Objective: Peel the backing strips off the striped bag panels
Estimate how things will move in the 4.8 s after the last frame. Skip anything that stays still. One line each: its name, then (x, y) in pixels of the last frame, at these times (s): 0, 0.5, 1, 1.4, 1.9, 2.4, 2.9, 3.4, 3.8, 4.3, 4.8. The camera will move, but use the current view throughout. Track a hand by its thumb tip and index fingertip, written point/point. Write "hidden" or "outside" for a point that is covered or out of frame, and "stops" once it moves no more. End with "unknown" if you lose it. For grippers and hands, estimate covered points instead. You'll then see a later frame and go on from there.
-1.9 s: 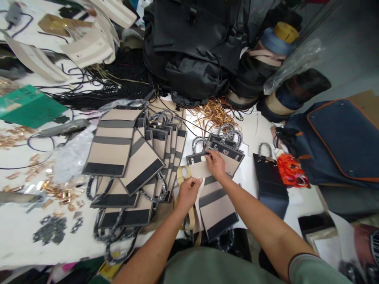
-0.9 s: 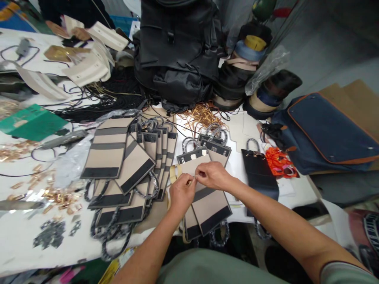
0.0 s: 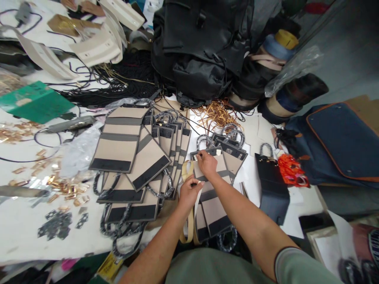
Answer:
cream tape strip with tan backing: (194, 204) (222, 211) (232, 213) (236, 207) (220, 196) (191, 190) (202, 205) (209, 203) (222, 194) (211, 187) (202, 205)
striped bag panel with black reverse: (216, 196) (215, 192) (282, 191) (278, 188) stops
left hand: (203, 183)/(200, 185) (231, 192)/(225, 192) (244, 192)/(233, 200) (243, 191)/(237, 192) (228, 193)/(224, 198) (218, 190)/(217, 195) (210, 184)/(205, 190) (214, 182)/(207, 195) (227, 191)/(224, 185) (217, 186)/(217, 189) (208, 189)/(208, 191)
right hand: (198, 155)/(199, 154) (227, 178)/(225, 169) (319, 174)/(322, 168) (242, 193)/(236, 188) (231, 193)/(229, 193) (220, 163)/(218, 165) (219, 157)/(221, 156) (221, 173)/(217, 170) (228, 187)/(226, 186) (220, 178)/(219, 180) (208, 158)/(207, 159)

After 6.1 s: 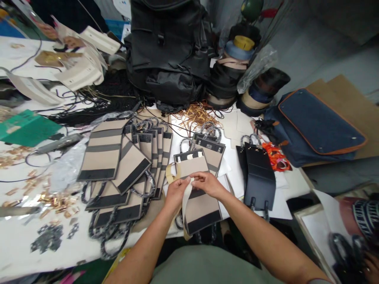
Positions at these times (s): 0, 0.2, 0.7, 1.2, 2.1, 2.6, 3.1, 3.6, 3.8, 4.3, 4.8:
cream tape strip with tan backing: (187, 197) (188, 194) (179, 193) (174, 209) (153, 254) (179, 226) (197, 198) (194, 185) (198, 179) (192, 199) (199, 186)
left hand: (190, 179)/(189, 187) (192, 179)/(192, 181) (183, 181)/(185, 184) (182, 189)/(183, 191) (143, 263)/(144, 275) (180, 213)/(178, 216) (199, 198)/(198, 194) (197, 185)/(197, 186) (201, 181)/(201, 185) (202, 180)/(200, 184) (203, 173)/(199, 183)
right hand: (192, 184)/(190, 178) (193, 181)/(190, 174) (185, 178)/(185, 180) (178, 160)/(178, 161) (179, 159)/(180, 153) (185, 217)/(179, 206) (200, 191)/(199, 190) (200, 182)/(199, 181) (205, 173)/(203, 174) (221, 148)/(220, 149) (213, 162)/(212, 159)

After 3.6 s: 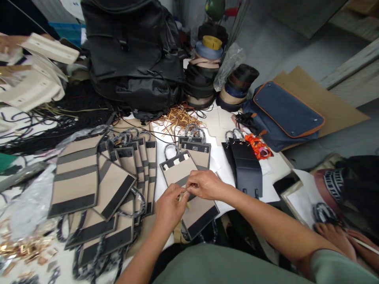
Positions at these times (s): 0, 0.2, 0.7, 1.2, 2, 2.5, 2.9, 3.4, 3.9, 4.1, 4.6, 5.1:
cream tape strip with tan backing: (184, 194) (188, 186) (186, 206) (190, 193) (190, 190) (182, 204) (181, 205) (181, 207) (188, 187) (189, 190) (175, 207) (175, 206)
left hand: (187, 193)/(187, 194) (191, 189)/(191, 192) (193, 185)/(192, 189) (192, 179)/(190, 189) (192, 181)/(193, 183) (186, 183)/(185, 186) (186, 183)/(185, 187) (186, 181)/(185, 187) (192, 183)/(190, 180) (190, 184)/(189, 185) (180, 180)/(181, 183) (171, 182)/(171, 184)
right hand: (190, 189)/(188, 189) (193, 178)/(192, 180) (207, 149)/(207, 149) (200, 165)/(199, 162) (195, 175)/(196, 176) (194, 146)/(194, 148) (196, 148)/(197, 144) (200, 146)/(200, 143) (191, 179)/(190, 178) (190, 182)/(189, 182) (184, 166)/(183, 168) (183, 146)/(183, 147)

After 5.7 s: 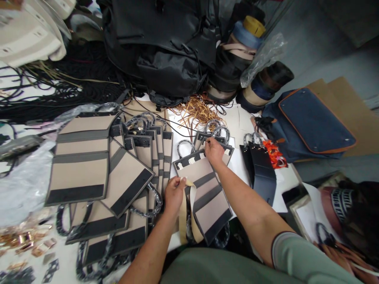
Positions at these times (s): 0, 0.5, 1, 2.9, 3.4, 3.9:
cream tape strip with tan backing: (190, 208) (194, 214) (210, 231) (222, 277) (220, 259) (218, 246)
left hand: (186, 179)/(185, 182) (191, 189)/(189, 194) (203, 210)/(199, 216) outside unknown
right hand: (208, 142)/(207, 141) (194, 192)/(188, 180) (206, 211)/(200, 213) (215, 247)/(199, 242) unknown

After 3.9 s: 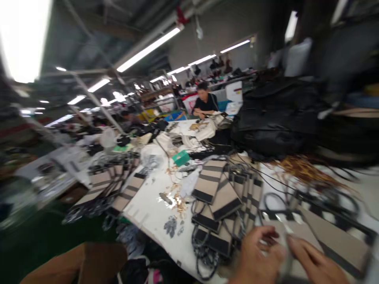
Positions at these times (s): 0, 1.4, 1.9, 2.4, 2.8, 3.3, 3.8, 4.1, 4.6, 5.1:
cream tape strip with tan backing: (284, 248) hidden (283, 256) (299, 240) (304, 241) (300, 245) (301, 250) (303, 255) (304, 264) (306, 264)
striped bag panel with black reverse: (290, 245) (377, 253) hidden outside hidden hidden hidden hidden hidden hidden
striped bag panel with black reverse: (338, 241) (344, 212) hidden outside outside outside hidden hidden hidden hidden

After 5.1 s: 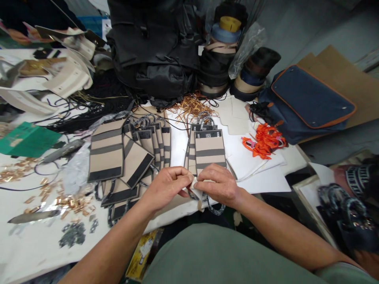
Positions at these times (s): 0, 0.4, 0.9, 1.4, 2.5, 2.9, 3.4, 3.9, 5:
cream tape strip with tan backing: (196, 190) (198, 191) (193, 186) (196, 183) (196, 179) (195, 178) (191, 181) (195, 183) (200, 171)
left hand: (195, 178)/(195, 185) (191, 183)/(193, 188) (187, 172)/(186, 178) (193, 174)/(194, 178) (188, 173)/(189, 176) (188, 172)/(188, 173) (187, 170)/(185, 175) (195, 170)/(196, 170) (206, 162)/(205, 166)
right hand: (200, 186)/(195, 188) (199, 186)/(195, 189) (200, 179)/(197, 181) (202, 174)/(196, 177) (203, 176)/(198, 178) (204, 175)/(199, 175) (200, 185)/(196, 187) (203, 167)/(203, 168) (219, 133)/(218, 134)

